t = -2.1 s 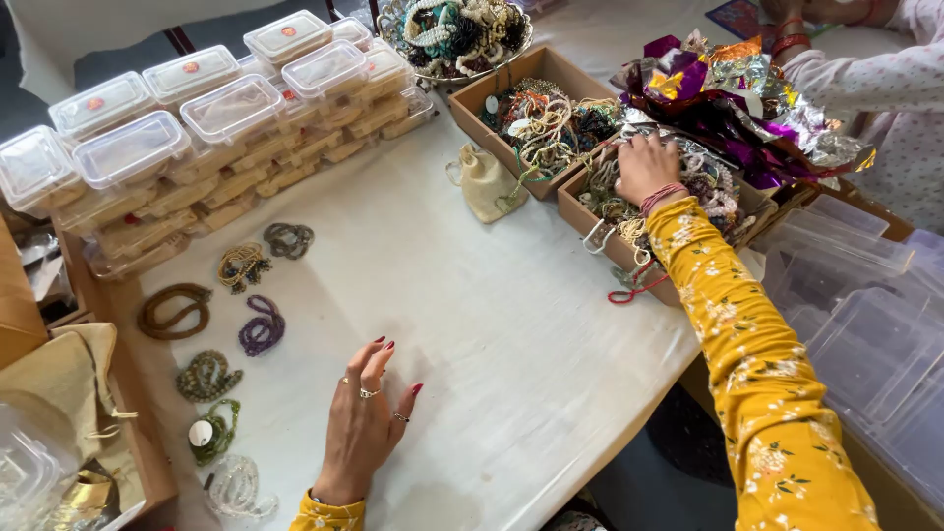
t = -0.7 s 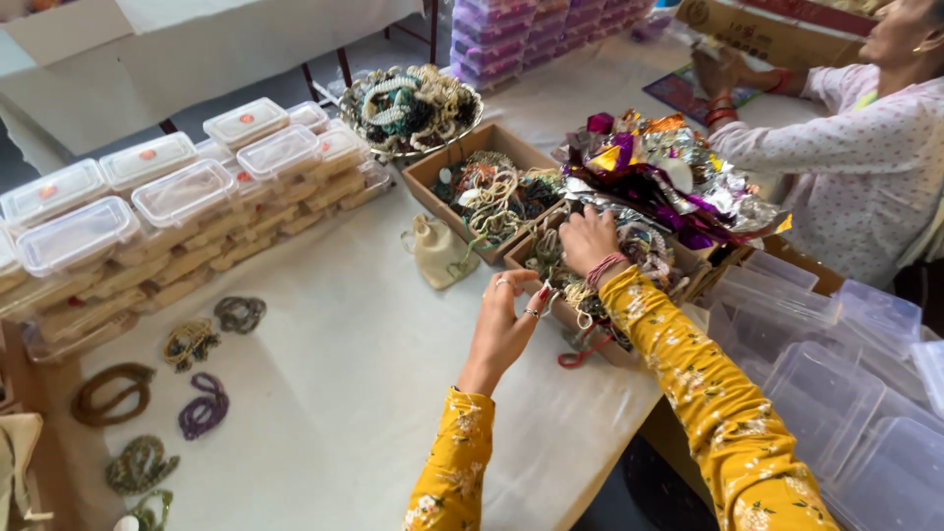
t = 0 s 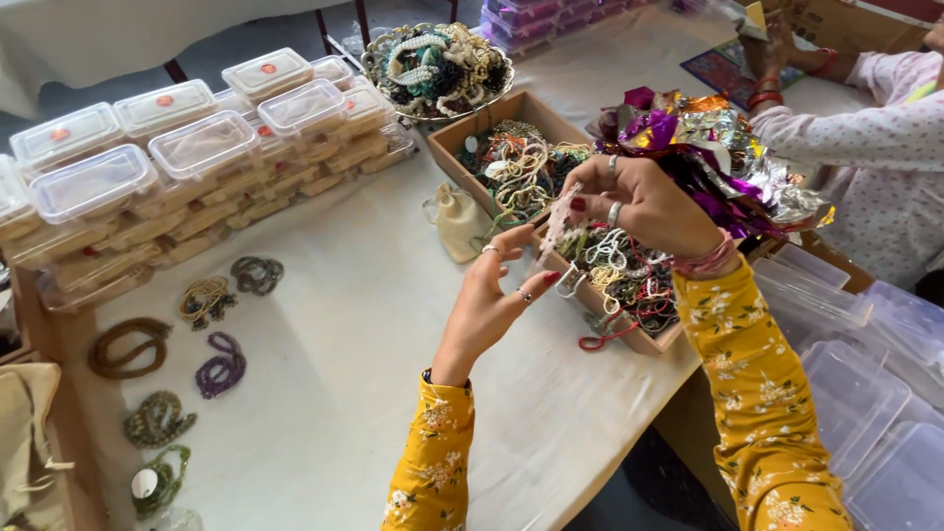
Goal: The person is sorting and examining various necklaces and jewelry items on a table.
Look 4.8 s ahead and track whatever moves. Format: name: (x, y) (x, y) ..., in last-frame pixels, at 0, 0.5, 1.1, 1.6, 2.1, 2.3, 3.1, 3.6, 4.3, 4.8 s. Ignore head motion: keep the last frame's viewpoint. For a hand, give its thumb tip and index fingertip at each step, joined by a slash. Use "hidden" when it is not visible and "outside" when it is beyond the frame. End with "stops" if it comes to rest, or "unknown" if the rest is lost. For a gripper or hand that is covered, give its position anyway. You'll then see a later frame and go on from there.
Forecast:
pale pink chip necklace: (559, 221) (483, 273) (331, 330) (269, 362) stops
green bead necklace: hidden (533, 296) (522, 318) (521, 313) (465, 352) (447, 290) (418, 331) (429, 335) (421, 323) (421, 323)
pinkish white bead necklace: hidden hidden hidden hidden hidden hidden hidden hidden (590, 210) (575, 193)
left hand: (550, 276)/(531, 230) (440, 252)/(448, 252) (348, 305)/(346, 309) (386, 304)/(339, 269) (460, 303)/(471, 307) (392, 294)/(413, 303) (360, 293)/(365, 288) (371, 297)/(351, 283) (416, 293)/(384, 261) (471, 293)/(439, 256)
right hand: (578, 200)/(568, 192) (532, 239)/(519, 231) (510, 292)/(496, 275) (537, 292)/(533, 281) (519, 275)/(513, 267) (525, 295)/(516, 287) (498, 356)/(483, 339) (545, 275)/(541, 266) (605, 204)/(605, 198) (632, 156)/(618, 148)

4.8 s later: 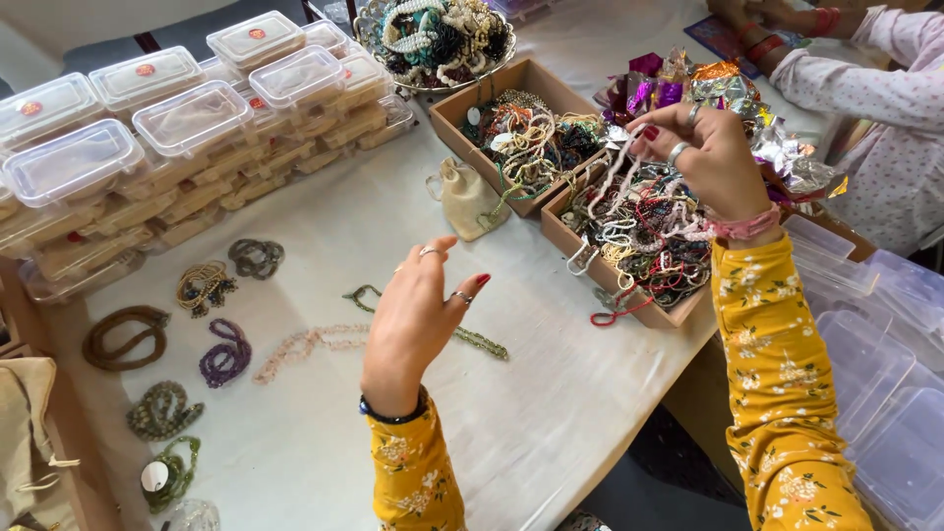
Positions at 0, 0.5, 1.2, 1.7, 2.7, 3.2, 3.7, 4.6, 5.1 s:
pinkish white bead necklace: (615, 177) (553, 238) (492, 307) stops
dark multicolour bead necklace: hidden hidden hidden (619, 198) (492, 270) (500, 267) (464, 253) (509, 274) (509, 274)
left hand: (485, 280)/(449, 242) (516, 268)/(527, 237) (432, 269)/(408, 246) (519, 269)/(497, 217) (439, 234)/(480, 218) (466, 272)/(483, 219) (383, 220)/(388, 188) (444, 220)/(417, 190) (470, 221)/(442, 178)
right hand: (653, 132)/(637, 123) (605, 203)/(591, 194) (600, 222)/(612, 213) (642, 176)/(634, 169) (548, 253)/(544, 251) (544, 266)/(538, 265) (542, 277)/(537, 269) (585, 212)/(579, 197) (657, 158)/(645, 149)

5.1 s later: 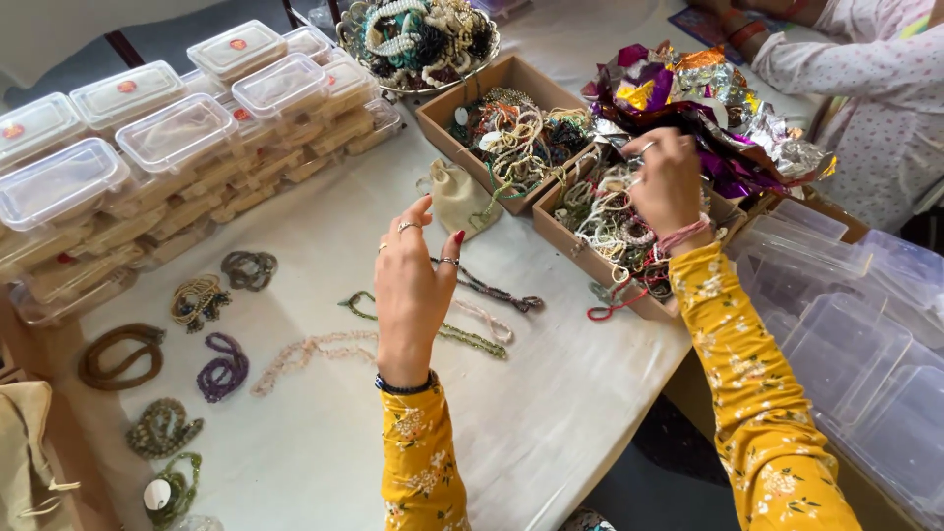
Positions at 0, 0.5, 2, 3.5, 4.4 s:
cream bead necklace: hidden hidden (567, 173) (505, 252) (392, 401)
left hand: (457, 238)/(426, 198) (459, 248)/(418, 200) (505, 251)/(493, 240) (447, 271)/(459, 274) (323, 438)/(324, 425)
right hand: (641, 162)/(628, 154) (581, 223)/(577, 213) (621, 159)/(603, 150) (578, 233)/(570, 215) (449, 359)/(445, 352)

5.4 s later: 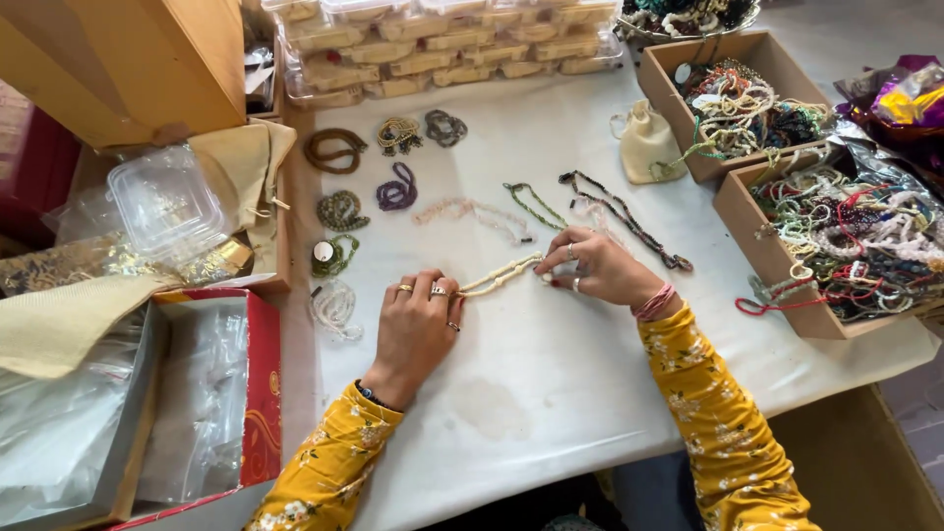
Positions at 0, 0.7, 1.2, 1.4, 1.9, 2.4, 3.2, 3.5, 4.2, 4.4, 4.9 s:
left hand: (461, 299)/(450, 285) (467, 301)/(459, 283) (467, 304)/(462, 286) (468, 305)/(463, 288) (470, 310)/(462, 288) (484, 327)/(481, 307) (482, 333)/(495, 308) (485, 322)/(493, 310) (515, 330)/(518, 289) (536, 350)/(505, 285) (444, 280)/(387, 229)
right hand: (556, 284)/(535, 270) (515, 281)/(513, 258) (532, 287)/(516, 269) (540, 293)/(513, 283) (515, 294)/(503, 262) (526, 285)/(518, 262) (521, 294)/(511, 273) (509, 293)/(508, 278) (539, 267)/(525, 248) (538, 265)/(528, 249) (532, 272)/(524, 259)

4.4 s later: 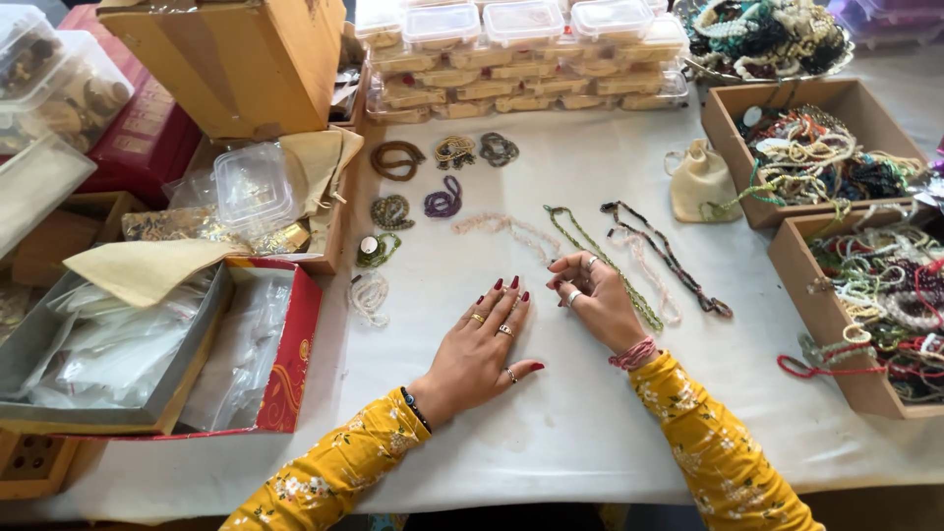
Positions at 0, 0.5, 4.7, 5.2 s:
pale pink chip necklace: (501, 226) (501, 226) (501, 226) (518, 269)
left hand: (540, 363)/(522, 297) (472, 286)/(432, 233) (657, 489)/(722, 509) (478, 262)/(501, 221)
right hand: (563, 287)/(555, 271) (555, 293)/(550, 279) (524, 299)/(527, 250) (532, 332)/(532, 320)

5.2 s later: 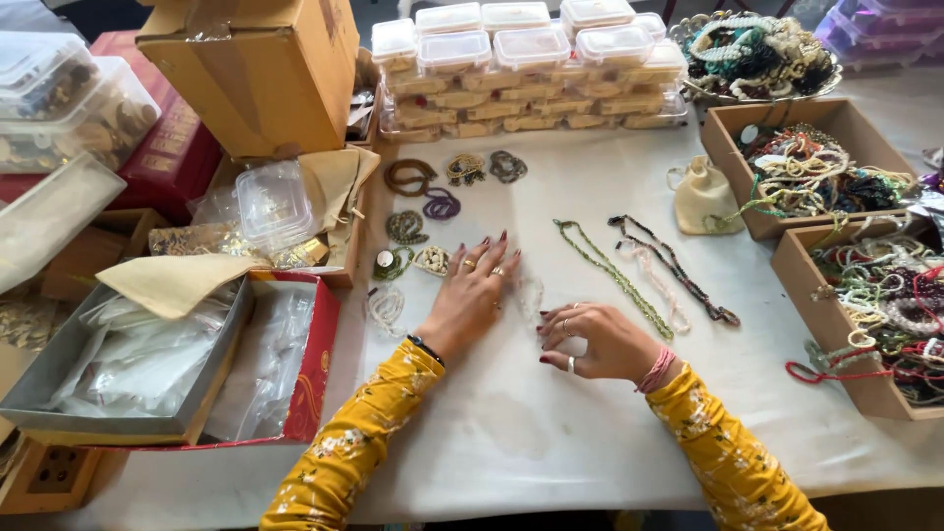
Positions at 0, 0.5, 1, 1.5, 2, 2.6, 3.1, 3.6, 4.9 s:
left hand: (489, 290)/(512, 248) (481, 326)/(474, 310) (484, 318)/(478, 299) (479, 317)/(475, 308) (464, 308)/(457, 290) (483, 321)/(483, 305) (485, 327)/(488, 309) (481, 331)/(488, 311) (486, 335)/(497, 309)
right hand: (550, 360)/(549, 348) (572, 307)/(567, 291) (568, 302)/(563, 276) (569, 302)/(563, 279) (573, 298)/(574, 287) (572, 286)/(576, 282) (582, 307)/(573, 300) (552, 289)/(560, 277) (549, 308)/(528, 281)

